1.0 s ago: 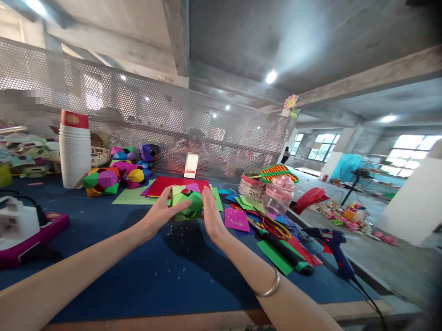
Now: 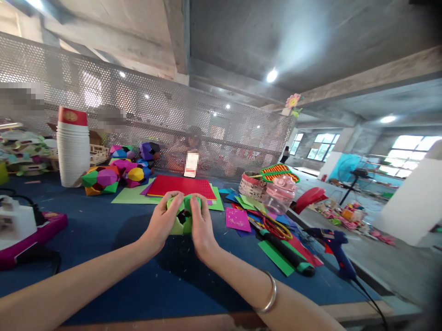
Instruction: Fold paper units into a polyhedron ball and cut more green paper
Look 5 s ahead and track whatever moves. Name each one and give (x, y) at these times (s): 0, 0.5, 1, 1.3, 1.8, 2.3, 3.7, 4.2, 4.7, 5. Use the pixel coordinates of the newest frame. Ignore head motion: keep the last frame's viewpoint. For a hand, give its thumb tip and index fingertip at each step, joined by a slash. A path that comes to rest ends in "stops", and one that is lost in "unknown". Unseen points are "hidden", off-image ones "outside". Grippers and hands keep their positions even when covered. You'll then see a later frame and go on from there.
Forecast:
green and purple paper polyhedron ball: (184, 215) (186, 213) (185, 203) (181, 210) (182, 206) (132, 173) (125, 182) stops
bunch of light green paper squares: (253, 203) (253, 203) (253, 203) (253, 203) (253, 203) (253, 203) (248, 187) (181, 199) (175, 223) (175, 223)
left hand: (185, 194)/(184, 198) (188, 195)/(186, 194) (187, 190)/(181, 185) (182, 190)/(184, 196) (189, 192)/(184, 189) (148, 173)/(129, 160) (170, 193)/(170, 186) (172, 189)/(173, 188) (176, 205)/(177, 204) (175, 208)/(176, 208)
right hand: (194, 198)/(191, 200) (199, 195)/(194, 197) (202, 191)/(203, 183) (187, 205)/(188, 191) (190, 203)/(194, 187) (204, 234)/(199, 236) (246, 189)/(247, 186) (198, 218)/(183, 210) unknown

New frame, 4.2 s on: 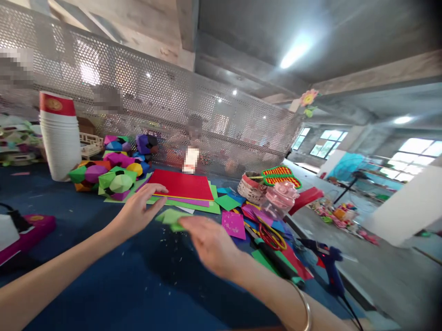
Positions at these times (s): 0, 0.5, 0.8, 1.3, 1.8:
bunch of light green paper squares: (174, 219) (165, 252) stops
bright green folding paper: (227, 202) (228, 199) (228, 199) (177, 237) (176, 242)
left hand: (167, 198)/(168, 194) (171, 212)/(172, 210) (170, 217)/(171, 213) (160, 249)/(155, 245) (177, 246)/(178, 240)

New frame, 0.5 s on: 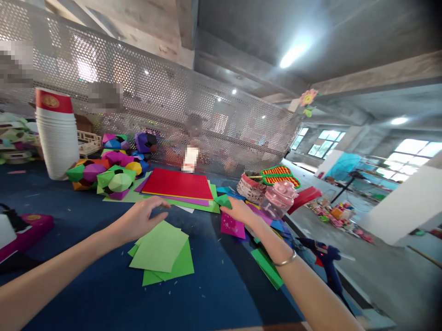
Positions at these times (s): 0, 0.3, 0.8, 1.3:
bright green folding paper: (227, 199) (227, 198) (176, 236) (175, 241)
left hand: (169, 212)/(171, 210) (169, 217)/(170, 213) (159, 249)/(154, 245) (176, 246)/(177, 240)

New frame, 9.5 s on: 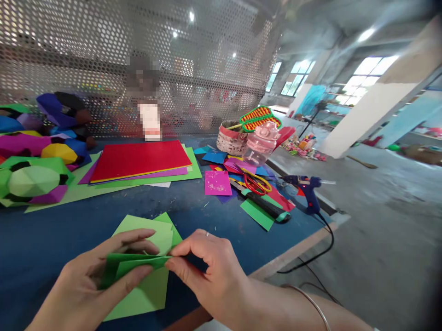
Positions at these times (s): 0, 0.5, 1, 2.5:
bright green folding paper: (137, 265) (136, 265) (130, 266) (135, 248)
left hand: (148, 261)/(147, 235) (147, 267)/(152, 265) (147, 259)/(152, 268) (156, 257)/(140, 289)
right hand: (168, 261)/(167, 265) (159, 259)/(167, 260) (161, 257)/(172, 269) (138, 236)/(159, 245)

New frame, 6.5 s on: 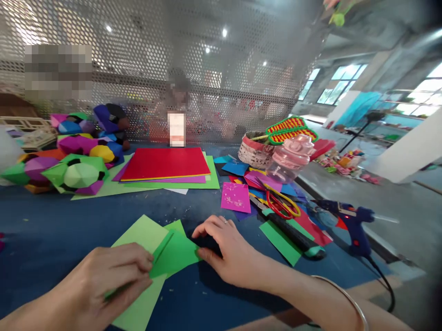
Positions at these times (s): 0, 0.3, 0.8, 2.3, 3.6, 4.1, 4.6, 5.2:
bright green folding paper: (171, 256) (167, 275) (151, 263) (160, 241) (159, 237) stops
left hand: (145, 268)/(147, 288) (146, 239)/(154, 239) (172, 234)/(170, 232) (148, 259)/(152, 270) (155, 248)/(131, 258) unknown
right hand: (203, 252)/(195, 241) (195, 251)/(194, 250) (179, 215)/(175, 217) (173, 252)/(182, 254) (161, 249)/(172, 232) (179, 244)/(176, 227) (188, 241)/(177, 230) (189, 242)/(178, 229)

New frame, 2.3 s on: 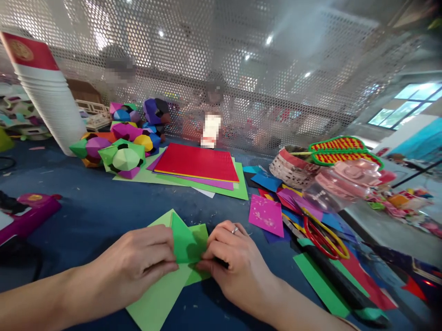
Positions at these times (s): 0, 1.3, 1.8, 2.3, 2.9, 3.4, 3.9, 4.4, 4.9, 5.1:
left hand: (175, 258)/(176, 271) (180, 247)/(157, 251) unknown
right hand: (198, 258)/(207, 264) (184, 250)/(197, 235) (203, 250)/(202, 231) (212, 250)/(204, 235) (213, 251)/(204, 234) (203, 240)/(198, 235) (202, 242)/(200, 231) (205, 242)/(200, 230) (197, 243)/(198, 228) (187, 246)/(197, 223)

